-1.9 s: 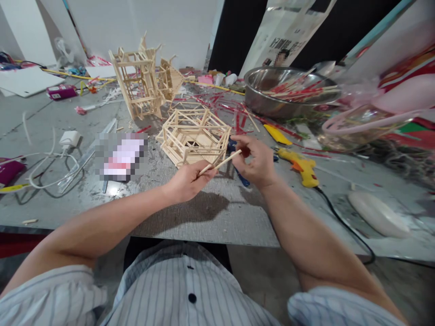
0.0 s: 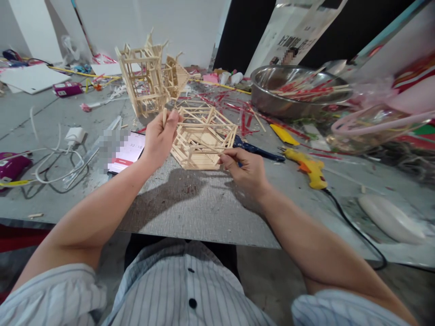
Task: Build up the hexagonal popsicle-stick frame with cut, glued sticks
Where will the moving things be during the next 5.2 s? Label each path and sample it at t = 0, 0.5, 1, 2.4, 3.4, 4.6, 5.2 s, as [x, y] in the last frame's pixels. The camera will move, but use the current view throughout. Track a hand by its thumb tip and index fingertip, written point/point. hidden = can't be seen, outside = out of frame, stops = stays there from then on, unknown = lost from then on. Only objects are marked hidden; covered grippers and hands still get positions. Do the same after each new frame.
thin wooden stick: [164, 118] [187, 139] [187, 142] [201, 157] [200, 158] [203, 161] [203, 162]
left hand: [177, 109]/[180, 125] [204, 136]/[183, 151] [206, 140]/[183, 154] [211, 156]/[193, 163] [212, 157]/[194, 163] [211, 164]/[199, 164] [211, 162]/[200, 165]

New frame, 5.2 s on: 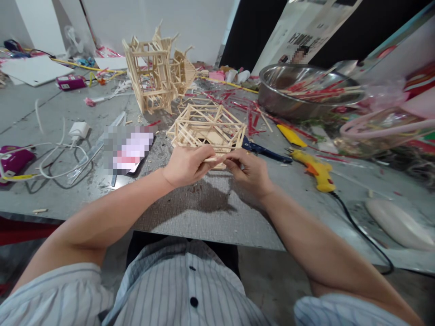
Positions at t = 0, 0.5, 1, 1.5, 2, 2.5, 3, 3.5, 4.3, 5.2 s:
thin wooden stick: [216, 155] [215, 156] [212, 154] [214, 153] [212, 154] [212, 152] [212, 154] [241, 154] [239, 154] [238, 152]
thin wooden stick: [213, 160] [202, 141] hidden hidden hidden hidden hidden hidden hidden hidden
left hand: [222, 161]/[209, 164] [215, 132]/[201, 141] [143, 75]/[146, 71] [147, 89]/[152, 88] unknown
right hand: [223, 161]/[219, 162] [223, 162]/[219, 162] [224, 161]/[219, 163] [224, 161]/[220, 163] [222, 161]/[217, 163] [222, 161]/[218, 163] [222, 162]/[218, 164] [236, 158]/[228, 158] [242, 159]/[231, 162] [236, 157]/[231, 158]

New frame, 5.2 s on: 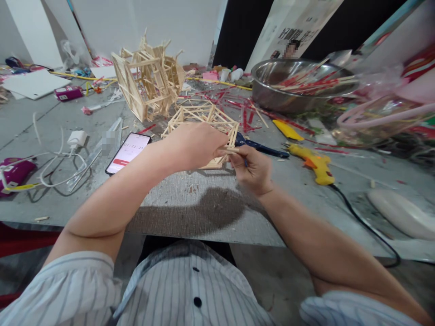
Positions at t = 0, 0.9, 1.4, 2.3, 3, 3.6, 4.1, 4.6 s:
thin wooden stick: [230, 151] [223, 152] [226, 153] [213, 152] [215, 152] [212, 151] stops
left hand: [219, 151]/[214, 154] [209, 153]/[203, 161] [213, 150]/[211, 152] [190, 148]/[194, 151] [193, 153]/[186, 162] [189, 154]/[189, 158] stops

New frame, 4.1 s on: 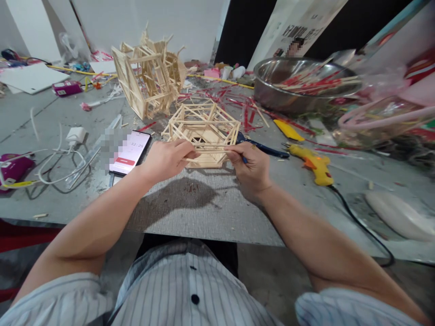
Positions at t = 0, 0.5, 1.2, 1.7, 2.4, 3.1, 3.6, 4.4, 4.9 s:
thin wooden stick: [213, 150] [212, 150] [225, 141] [232, 128] [211, 122] [252, 113] [257, 124] [241, 135] [241, 135]
thin wooden stick: [211, 146] [210, 145] [167, 132] [171, 127] [175, 121] [197, 131] [204, 111] [192, 136] [191, 136]
left hand: [189, 153]/[187, 157] [187, 151]/[188, 154] [177, 133]/[172, 132] unknown
right hand: [227, 153]/[220, 153] [225, 153]/[221, 153] [236, 145]/[233, 147] [243, 137]/[242, 138] [221, 123]/[226, 119] [253, 90]/[254, 96] [238, 106]/[237, 103] [220, 117]/[222, 118] [220, 118]/[223, 118]

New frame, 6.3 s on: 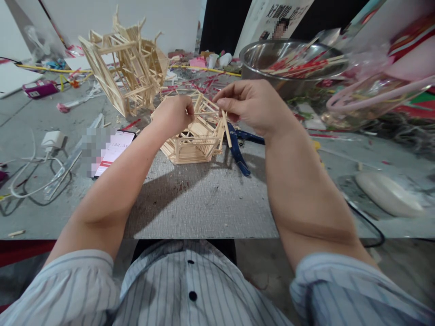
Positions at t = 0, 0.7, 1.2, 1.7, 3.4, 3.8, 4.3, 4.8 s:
thin wooden stick: [226, 129] [223, 117] [222, 118] [223, 123] [235, 140] [231, 162] [231, 166] [231, 166]
thin wooden stick: hidden [182, 122] [190, 104] [182, 108] [194, 113] [193, 115] [213, 108] [229, 121]
left hand: [188, 120]/[191, 119] [189, 108]/[191, 102] [190, 111]/[193, 107] [185, 118]/[189, 117] [186, 122]/[192, 115] [194, 112]/[200, 99] [202, 95]/[205, 85] [219, 124]/[215, 133]
right hand: [209, 106]/[212, 104] [217, 92]/[225, 89] [215, 90]/[227, 90] [215, 95]/[226, 91] [219, 123]/[222, 117] [224, 146]/[225, 144] [219, 128]/[218, 129] [232, 124]/[224, 124]

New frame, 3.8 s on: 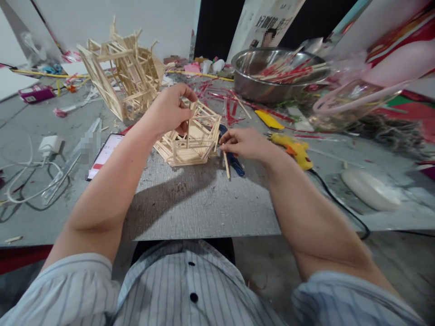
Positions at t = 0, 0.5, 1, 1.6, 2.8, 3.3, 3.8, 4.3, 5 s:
thin wooden stick: [190, 120] [208, 113] [223, 125] [204, 166] [210, 165] [216, 164] [202, 142] [196, 144] [194, 144]
blue ratchet cutter: [232, 156] [232, 156] [232, 156] [231, 142] [248, 107] [251, 112] [226, 133] [211, 146] [209, 147]
left hand: [190, 116]/[196, 104] [197, 101]/[200, 92] [214, 128]/[210, 136] [192, 168]/[190, 173] [201, 160]/[200, 164] [212, 164]/[208, 171] [194, 147]/[193, 153] [188, 149]/[186, 159] [189, 148]/[183, 161]
right hand: [219, 149]/[221, 147] [214, 131]/[213, 133] [225, 128]/[219, 128] [229, 149]/[232, 153] [245, 155]/[239, 155] [230, 158]/[200, 142] [222, 156]/[222, 128] [216, 164]/[211, 137] [216, 166]/[211, 144]

